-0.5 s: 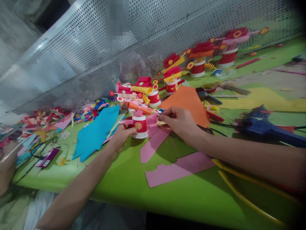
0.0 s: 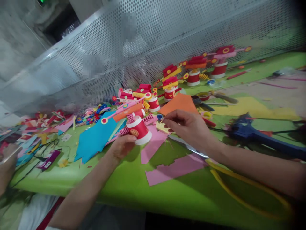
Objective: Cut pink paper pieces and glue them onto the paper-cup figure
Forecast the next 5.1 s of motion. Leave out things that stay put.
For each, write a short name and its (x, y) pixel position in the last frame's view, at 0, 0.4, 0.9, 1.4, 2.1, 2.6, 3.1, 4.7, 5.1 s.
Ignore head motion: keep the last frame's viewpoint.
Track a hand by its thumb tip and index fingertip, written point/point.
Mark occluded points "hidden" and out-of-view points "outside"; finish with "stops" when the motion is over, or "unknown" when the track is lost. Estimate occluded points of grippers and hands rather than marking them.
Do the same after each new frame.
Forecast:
red and white paper-cup figure with pink spring arms: (138, 128) (136, 132) (136, 134) (137, 134) (135, 133) (134, 131) (135, 133) (138, 137) (134, 138)
small pink paper cutout: (163, 124) (158, 122) (156, 121) (155, 121) (155, 120) (155, 120) (152, 120) hidden hidden
left hand: (138, 137)/(138, 126) (136, 140)/(140, 124) (139, 143)/(139, 122) (140, 143)/(135, 123) (140, 141)/(132, 120) (137, 137)/(135, 120) (138, 140)/(138, 122) (136, 147)/(135, 133) (140, 143)/(141, 128)
right hand: (164, 120)/(165, 122) (162, 121)/(162, 123) (164, 123)/(161, 124) (161, 121)/(155, 121) (159, 121)/(158, 123) (157, 116)/(159, 117) (154, 122)/(154, 121) (147, 135)/(146, 128) (150, 129)/(143, 128)

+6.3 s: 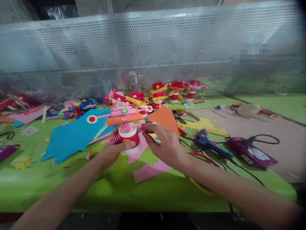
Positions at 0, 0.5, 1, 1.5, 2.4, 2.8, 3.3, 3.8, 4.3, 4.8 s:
blue hot glue gun: (209, 144) (209, 144) (209, 144) (209, 144) (209, 144) (209, 144) (207, 143) (202, 142) (194, 141) (189, 139)
left hand: (135, 142)/(131, 125) (137, 146)/(130, 125) (134, 143)/(134, 127) (133, 143)/(133, 126) (131, 142)/(136, 132) (134, 141)/(133, 126) (133, 136)/(133, 125) (128, 136)/(131, 125) (131, 139)/(134, 129) (131, 140)/(135, 130)
right hand: (146, 132)/(140, 127) (146, 135)/(141, 130) (150, 133)/(145, 125) (151, 132)/(148, 124) (151, 137)/(150, 133) (167, 142)/(164, 141) (212, 148)/(214, 143) unknown

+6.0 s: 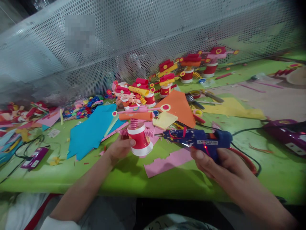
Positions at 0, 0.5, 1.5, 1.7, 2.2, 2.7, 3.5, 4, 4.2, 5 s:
red and white paper-cup figure with pink spring arms: (139, 136) (139, 137) (135, 134) (134, 134) (131, 131) stops
blue hot glue gun: (203, 139) (204, 139) (233, 125) (237, 123) (220, 125) (219, 128) stops
left hand: (137, 142)/(145, 127) (138, 143)/(143, 126) (134, 139)/(139, 123) (132, 137)/(137, 122) (130, 134)/(133, 118) (125, 134)/(130, 116) (126, 133)/(133, 119) (126, 134)/(133, 119) (125, 133)/(132, 118) (126, 132)/(135, 120)

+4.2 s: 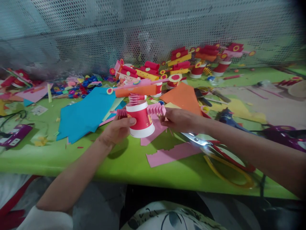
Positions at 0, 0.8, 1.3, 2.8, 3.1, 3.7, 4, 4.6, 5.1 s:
red and white paper-cup figure with pink spring arms: (140, 116) (140, 116) (141, 118) (142, 120) (142, 120) (142, 120) (143, 120) (143, 120) (143, 123)
small pink paper cutout: hidden (176, 114) (173, 112) (170, 116) (171, 117) (169, 116) (171, 113) (171, 114) (164, 116)
left hand: (137, 118)/(143, 103) (138, 117)/(146, 105) (140, 121)/(148, 113) (142, 125)/(145, 107) (142, 127)/(144, 106) (142, 126)/(144, 105) (143, 126)/(145, 104) (143, 126)/(144, 105) (143, 129)/(146, 108)
right hand: (165, 121)/(165, 124) (175, 113)/(176, 107) (175, 113)/(178, 106) (171, 118)/(174, 113) (170, 118)/(174, 111) (169, 120)/(174, 112) (172, 118)/(175, 115) (171, 117)/(176, 110) (165, 119)/(167, 115)

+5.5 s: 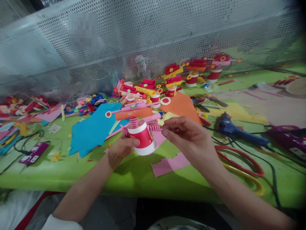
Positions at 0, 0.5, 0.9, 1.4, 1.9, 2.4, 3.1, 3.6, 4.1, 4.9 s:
red and white paper-cup figure with pink spring arms: (140, 135) (139, 135) (139, 136) (140, 133) (144, 130) (146, 128) (149, 127) (150, 124) stops
left hand: (142, 141)/(147, 127) (138, 140)/(147, 123) (139, 143)/(146, 128) (139, 138)/(146, 127) (149, 139)/(145, 120) (151, 137)/(145, 119) (154, 140)/(149, 125) (155, 137)/(148, 122) unknown
right hand: (161, 130)/(165, 125) (162, 130)/(165, 124) (165, 129)/(166, 124) (171, 124)/(168, 120) (156, 138)/(156, 129) (150, 141)/(152, 130) (154, 139)/(156, 128) (163, 146)/(163, 129) (183, 155)/(178, 137) (194, 145)/(188, 131)

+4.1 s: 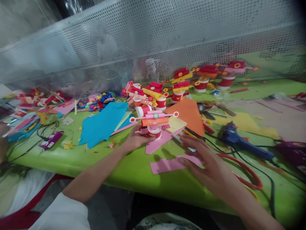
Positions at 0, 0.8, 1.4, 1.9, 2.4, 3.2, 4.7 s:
red and white paper-cup figure with pink spring arms: (153, 126) (154, 127) (154, 126) (162, 122) (181, 119) (193, 117) (266, 78)
right hand: (180, 157)/(178, 140) (191, 148)/(188, 135) (198, 149)/(193, 139) (192, 145)/(189, 132) (190, 138)/(182, 119) (194, 141)/(187, 128) (257, 83)/(251, 81)

